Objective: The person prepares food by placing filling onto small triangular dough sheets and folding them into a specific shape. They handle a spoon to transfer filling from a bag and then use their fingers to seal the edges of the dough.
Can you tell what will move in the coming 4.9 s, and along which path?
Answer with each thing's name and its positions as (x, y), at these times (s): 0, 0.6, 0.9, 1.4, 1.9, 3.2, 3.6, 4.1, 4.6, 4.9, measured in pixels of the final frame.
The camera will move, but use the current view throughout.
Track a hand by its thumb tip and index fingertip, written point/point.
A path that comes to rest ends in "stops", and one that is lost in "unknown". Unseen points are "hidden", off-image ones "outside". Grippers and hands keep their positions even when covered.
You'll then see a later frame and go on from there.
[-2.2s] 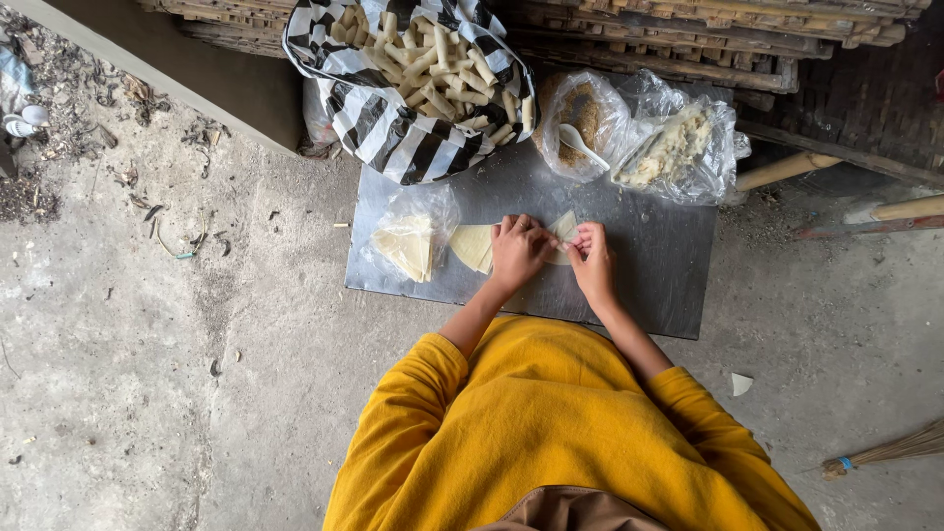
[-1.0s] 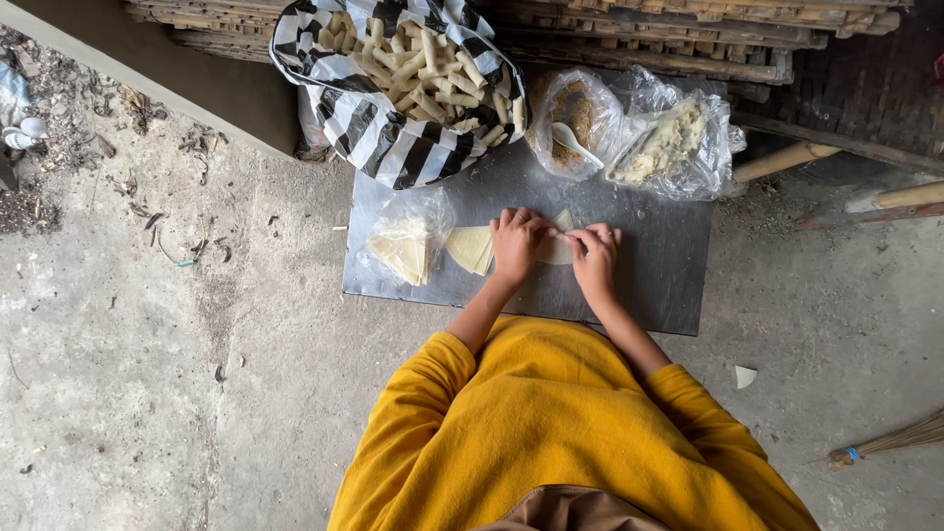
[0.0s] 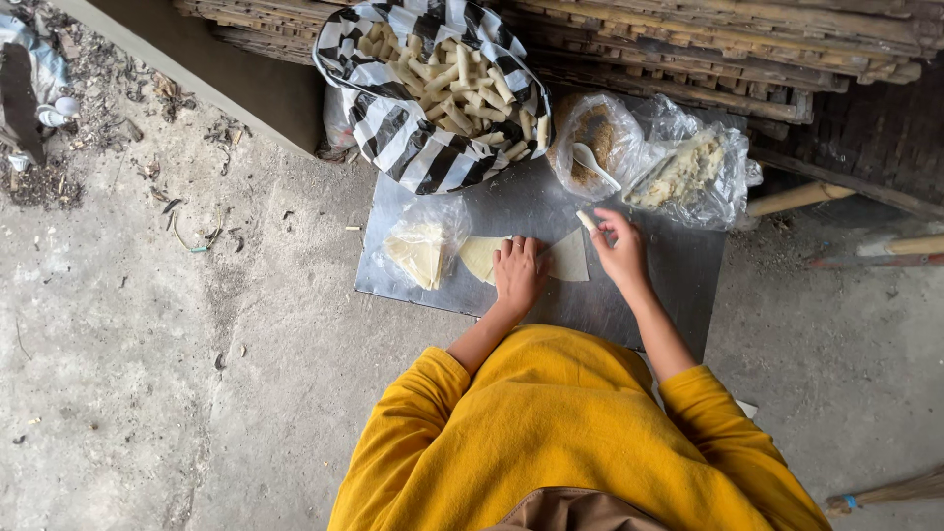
right hand: (591, 228)/(596, 210) (619, 144)/(622, 135) (725, 170)/(714, 157) (711, 190)/(697, 165) (696, 194)/(685, 166) (597, 268)/(577, 251) (587, 280)/(573, 264) (601, 271)/(580, 252) (600, 264)/(577, 241) (597, 266)/(573, 245)

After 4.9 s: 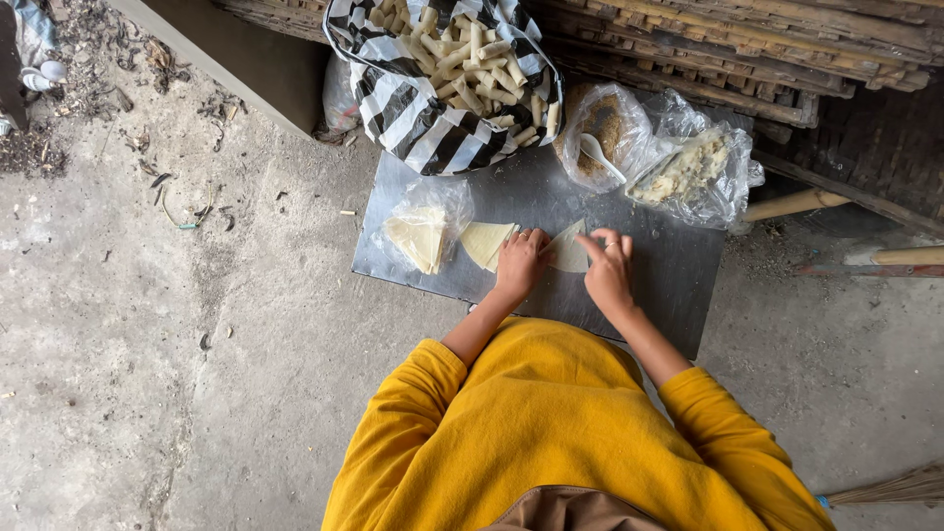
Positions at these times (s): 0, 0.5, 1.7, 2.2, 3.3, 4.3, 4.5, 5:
white plastic spoon: (597, 152) (597, 152) (598, 161) (604, 167) (606, 221) (607, 154) stops
left hand: (552, 255)/(545, 242) (553, 254)/(546, 243) (552, 254)/(545, 242) (551, 252)/(545, 242) (547, 254)/(544, 237) (557, 258)/(560, 258) (559, 253)/(560, 252) (561, 246)/(559, 241)
right hand: (598, 258)/(576, 236) (595, 259)/(574, 238) (613, 184)/(633, 156) (623, 195)/(647, 173) (629, 246)/(647, 228) (579, 256)/(597, 227) (572, 258)/(591, 227) (566, 249)/(582, 218)

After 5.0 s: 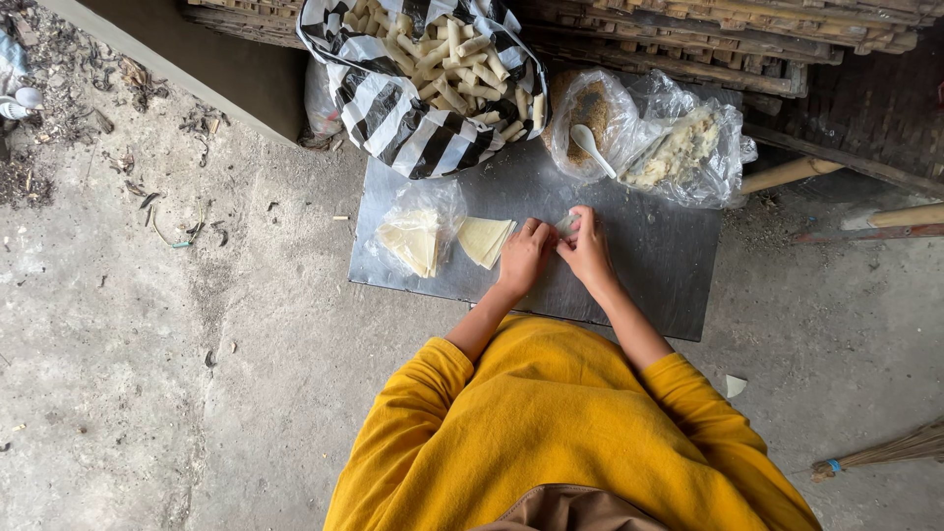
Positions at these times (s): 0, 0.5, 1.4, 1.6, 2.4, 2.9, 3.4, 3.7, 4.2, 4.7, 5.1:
triangular dough wrapper: (565, 229) (567, 231) (568, 229) (570, 227) (568, 234) (569, 233) (571, 224) (570, 218) (572, 210) hidden hidden
triangular dough wrapper: hidden hidden hidden hidden hidden hidden hidden hidden (483, 230) (474, 224) (558, 228)
left hand: (552, 241)/(551, 235) (551, 247)/(552, 241) (556, 241)/(553, 238) (556, 241)/(555, 235) (557, 240)/(551, 238) (560, 228)/(554, 227) (563, 217)/(553, 214) (543, 211)/(535, 201) (489, 249)/(482, 236) (481, 235)/(475, 236) (563, 251)/(560, 241)
right hand: (559, 243)/(573, 210) (565, 247)/(572, 227) (571, 248)/(579, 227) (568, 247)/(579, 222) (574, 248)/(580, 227) (577, 234)/(587, 213) (579, 226)/(584, 207) (581, 223)/(582, 202) (581, 215)/(591, 186) (520, 107)/(540, 53) (596, 204)/(588, 196)

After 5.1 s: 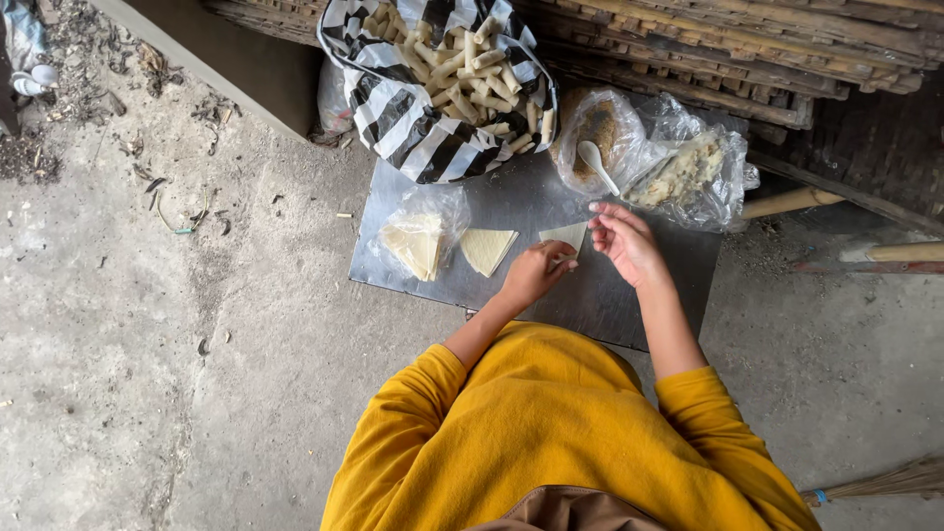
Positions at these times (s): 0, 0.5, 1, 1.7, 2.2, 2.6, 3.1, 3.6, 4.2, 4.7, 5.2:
left hand: (568, 263)/(566, 252) (548, 241)/(538, 234) (550, 244)/(541, 237) stops
right hand: (604, 218)/(596, 209) (600, 241)/(592, 225) (600, 251)/(591, 223) (658, 216)/(645, 187) (651, 213)/(631, 198) (608, 249)/(589, 229) (607, 259)/(589, 233) (596, 271)/(582, 228) (599, 271)/(573, 234) (606, 243)/(598, 233) (618, 182)/(618, 177)

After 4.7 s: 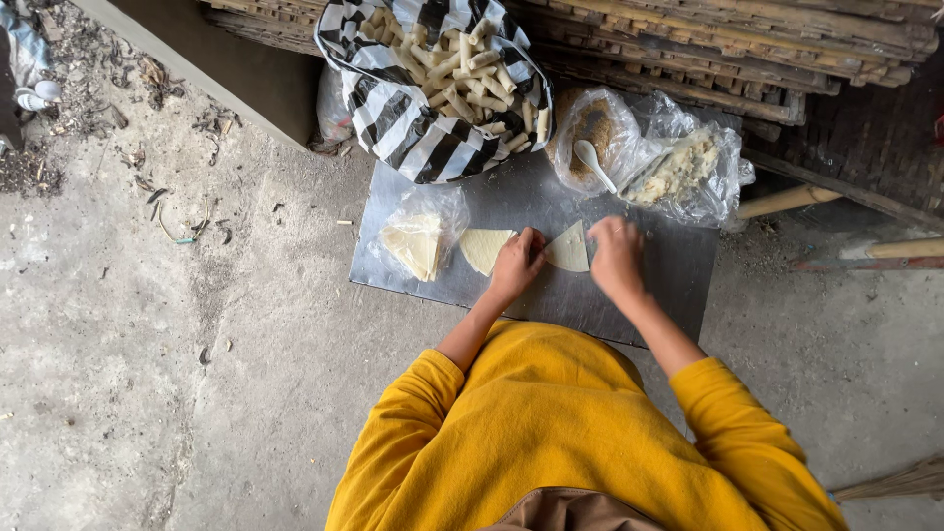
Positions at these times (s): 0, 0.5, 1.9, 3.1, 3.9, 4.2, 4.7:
white plastic spoon: (593, 161) (589, 161) (580, 261) (593, 130) stops
left hand: (543, 251)/(538, 241) (547, 251)/(538, 238) (548, 255)/(542, 239) (556, 254)/(556, 253) (558, 248)/(556, 242) stops
right hand: (602, 242)/(594, 231) (611, 181)/(611, 176) (609, 283)/(608, 275) (572, 265)/(585, 240) (580, 253)/(580, 247) stops

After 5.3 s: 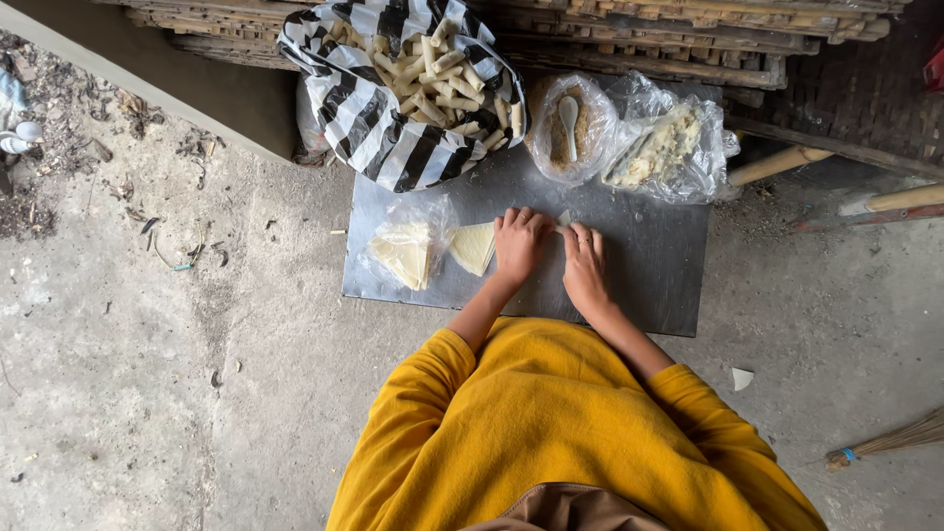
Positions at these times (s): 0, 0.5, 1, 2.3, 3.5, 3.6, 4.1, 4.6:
triangular dough wrapper: (562, 226) (557, 220) (562, 168) (469, 33) stops
small stack of triangular dough sheets: (470, 246) (470, 246) (469, 250) (560, 238) (551, 245) stops
left hand: (548, 229)/(545, 228) (510, 224)/(504, 214) (477, 271)/(470, 271) (536, 243)/(530, 233) (535, 242)/(531, 242) (532, 247)/(525, 248) (527, 257)/(516, 248) (535, 250)/(522, 239)
right hand: (575, 256)/(567, 230) (580, 248)/(567, 219) (567, 184)/(577, 175) (620, 211)/(609, 186) (617, 212)/(597, 188) (616, 218)/(594, 202) (584, 242)/(566, 221) (584, 258)/(563, 236)

